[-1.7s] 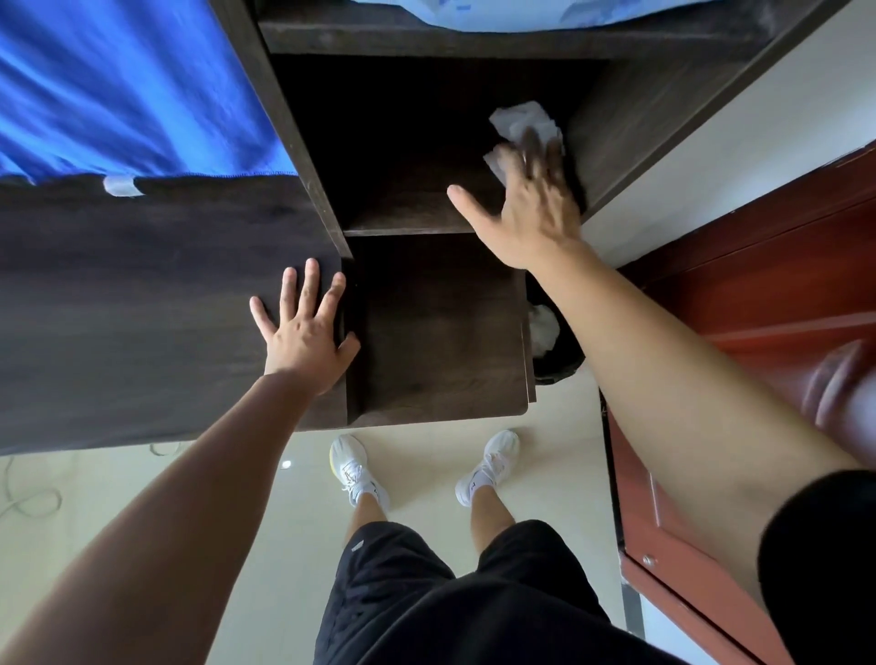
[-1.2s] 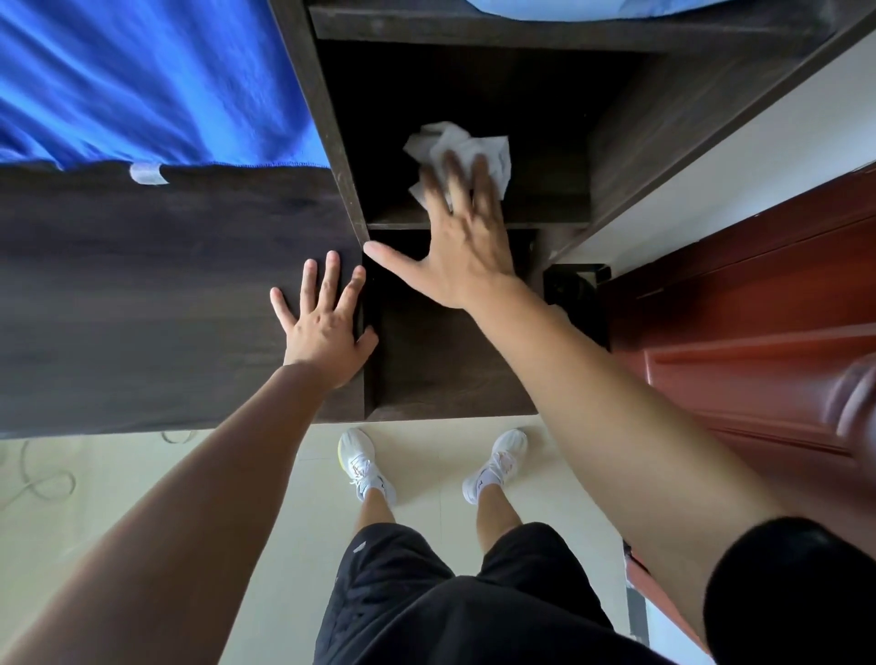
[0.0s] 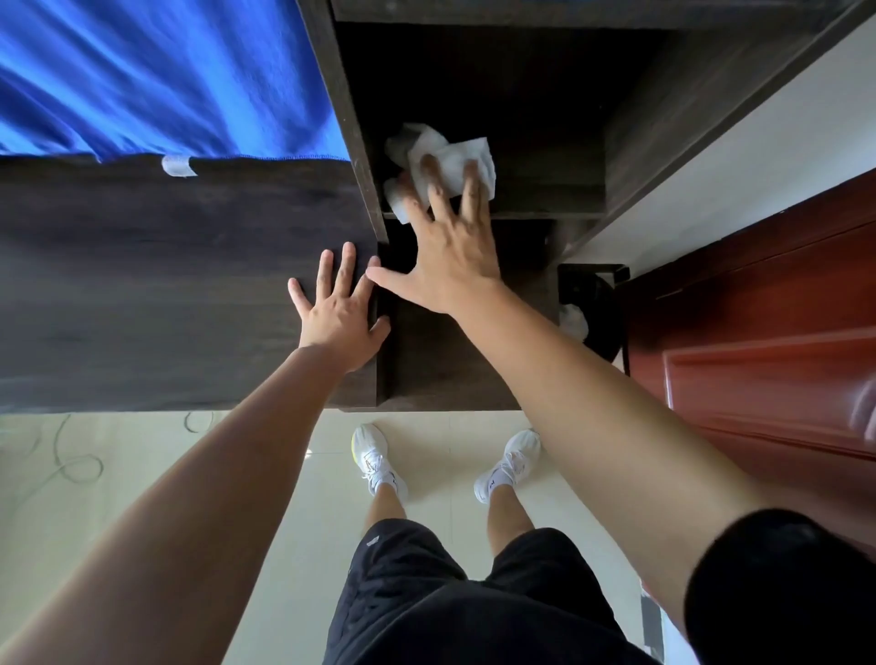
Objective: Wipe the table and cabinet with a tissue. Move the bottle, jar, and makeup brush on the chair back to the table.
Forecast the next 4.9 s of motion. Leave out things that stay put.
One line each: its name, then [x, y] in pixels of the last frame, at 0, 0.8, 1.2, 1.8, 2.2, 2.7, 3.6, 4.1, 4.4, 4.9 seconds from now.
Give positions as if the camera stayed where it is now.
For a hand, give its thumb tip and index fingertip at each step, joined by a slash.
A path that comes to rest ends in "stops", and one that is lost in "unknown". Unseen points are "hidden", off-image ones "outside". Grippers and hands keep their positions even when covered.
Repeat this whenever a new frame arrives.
white tissue: [441, 167] [488, 193] [605, 308] [568, 321] [567, 333] [567, 333] hidden hidden hidden hidden
left hand: [383, 317]/[370, 259] [386, 331]/[373, 269] [490, 342]/[494, 299] [565, 358]/[553, 330] [605, 333]/[590, 304] outside unknown
right hand: [374, 265]/[407, 184] [448, 279]/[484, 200] [602, 349]/[635, 329] [609, 338]/[623, 315] [708, 325]/[733, 305] outside unknown

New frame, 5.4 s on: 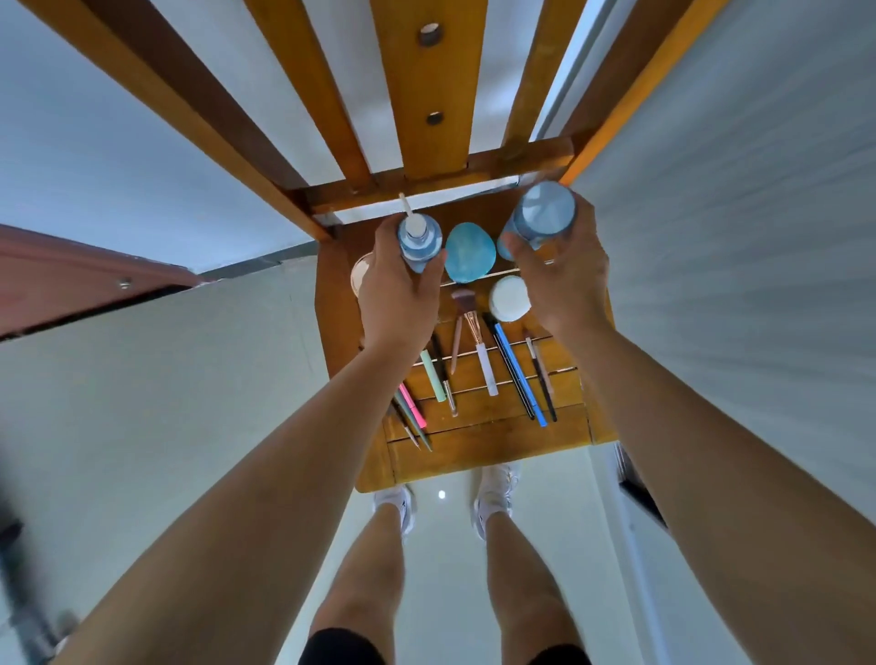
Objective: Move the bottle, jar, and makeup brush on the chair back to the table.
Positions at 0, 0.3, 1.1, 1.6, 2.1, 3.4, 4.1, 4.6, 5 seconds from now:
blue pump bottle: [419, 241] [381, 251] hidden hidden hidden outside outside stops
blue bottle with round cap: [539, 218] [588, 226] hidden hidden hidden outside outside stops
left hand: [441, 248]/[405, 221] [419, 264]/[361, 225] unknown
right hand: [506, 228]/[558, 186] [544, 246]/[614, 189] unknown

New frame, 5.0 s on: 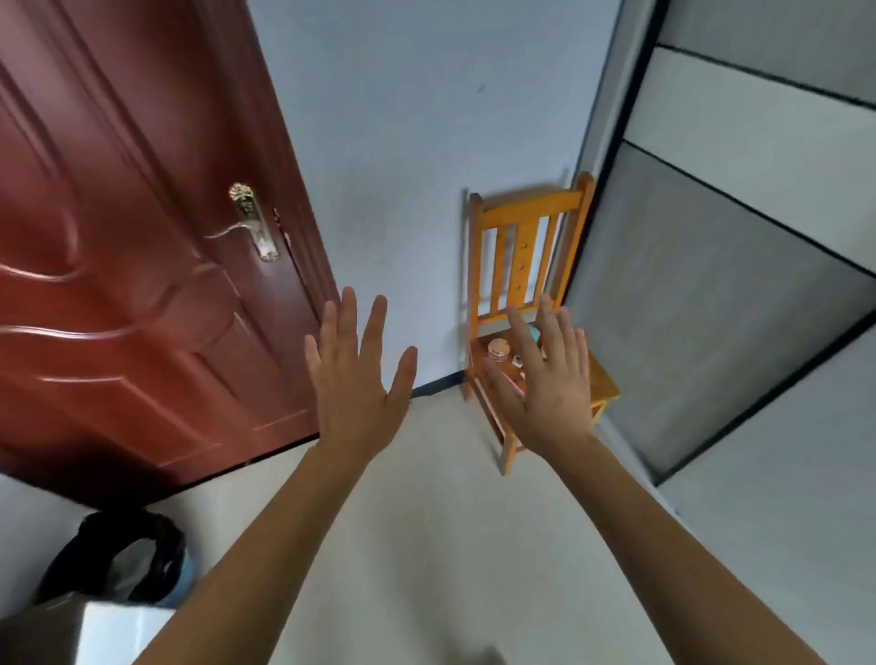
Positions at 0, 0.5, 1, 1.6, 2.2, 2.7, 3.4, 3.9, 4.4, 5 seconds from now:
round jar with shiny rose-purple lid: [498, 350] [498, 350] [498, 350] [498, 350] [502, 346] [493, 308] [223, 406] outside hidden outside
teal jar: [534, 336] [534, 336] [534, 336] [534, 336] [530, 336] [526, 298] [276, 301] outside outside outside
left hand: [409, 350]/[380, 301] [520, 261]/[498, 229] [541, 215]/[529, 197] [520, 314]/[506, 310] [510, 348]/[501, 335] [506, 305]/[487, 293] [255, 399]/[183, 387] outside unknown
right hand: [490, 357]/[514, 308] [579, 270]/[604, 234] [575, 223]/[591, 198] [536, 318]/[539, 303] [527, 341]/[525, 323] [522, 303]/[520, 283] [283, 336]/[235, 289] outside outside outside

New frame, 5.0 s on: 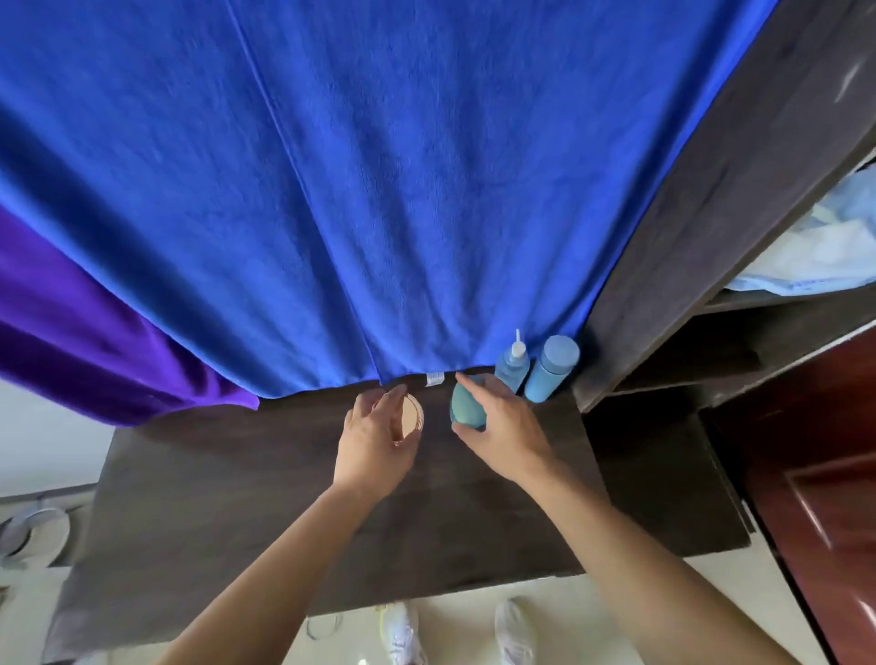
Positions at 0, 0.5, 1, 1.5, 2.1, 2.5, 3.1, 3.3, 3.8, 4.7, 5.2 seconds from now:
round jar with shiny rose-purple lid: [407, 415] [430, 407] stops
left hand: [415, 430]/[402, 386] [439, 419]/[425, 381] [412, 367]/[398, 325] [622, 428]/[619, 347] unknown
right hand: [456, 425]/[459, 372] [458, 419]/[455, 374] [489, 367]/[496, 326] [779, 538]/outside unknown

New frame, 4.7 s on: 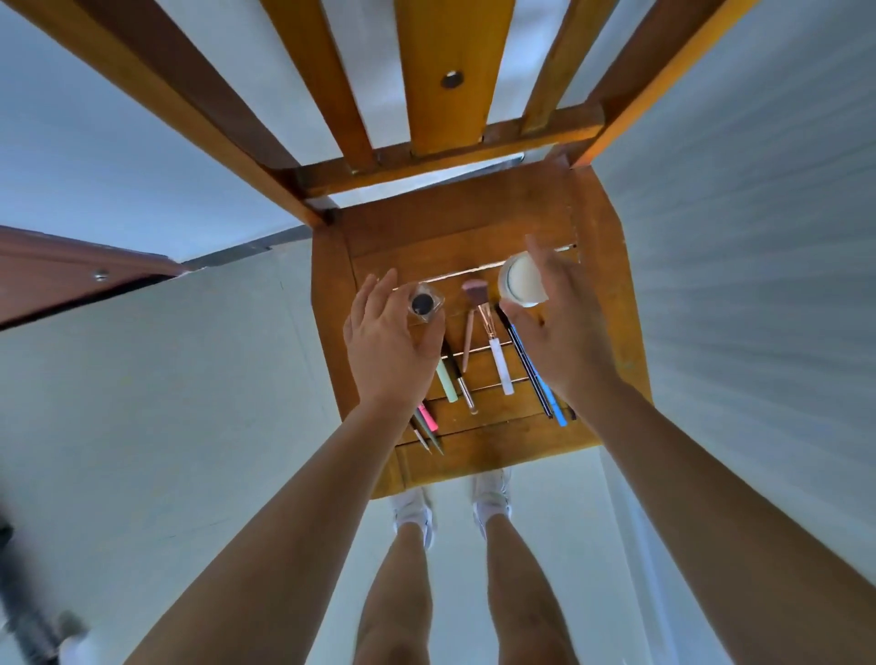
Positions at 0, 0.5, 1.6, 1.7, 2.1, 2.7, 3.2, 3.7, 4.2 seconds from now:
small white jar: [523, 280] [248, 321] hidden hidden hidden hidden outside hidden hidden
small clear bottle with black cap: [423, 303] outside hidden hidden hidden hidden outside hidden hidden
left hand: [441, 304]/[422, 285] outside unknown
right hand: [505, 301]/[533, 239] [149, 444]/[225, 146] unknown

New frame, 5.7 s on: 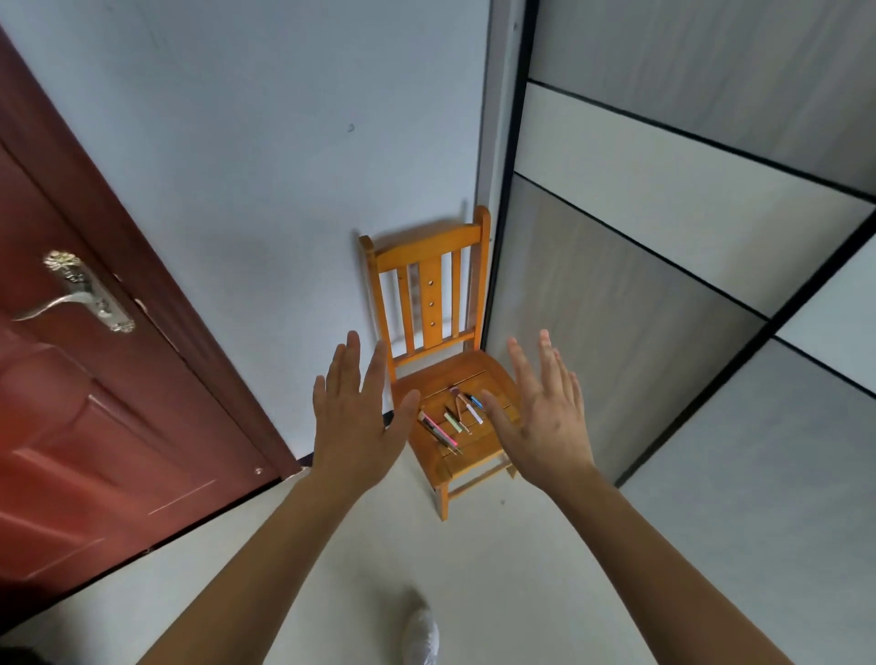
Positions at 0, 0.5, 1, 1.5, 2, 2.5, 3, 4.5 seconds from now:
bunch of pink and dark green makeup brushes: [438, 431] [438, 431] [438, 431] [434, 427] [433, 423] [432, 422] [409, 362] hidden
bunch of blue and black makeup brushes: [475, 402] [475, 402] [475, 402] [484, 406] [479, 408] [474, 409] [470, 353] hidden
left hand: [412, 389]/[379, 336] [464, 283]/[445, 260] [458, 353]/[433, 352] [449, 417]/[424, 423] [440, 420]/[432, 421] [438, 417]/[434, 420] [418, 355]/[413, 358] unknown
right hand: [483, 387]/[514, 335] [510, 292]/[531, 258] [487, 352]/[498, 327] [487, 414]/[496, 400] [482, 414]/[488, 411] [478, 416]/[481, 415] [468, 357]/[473, 356] unknown

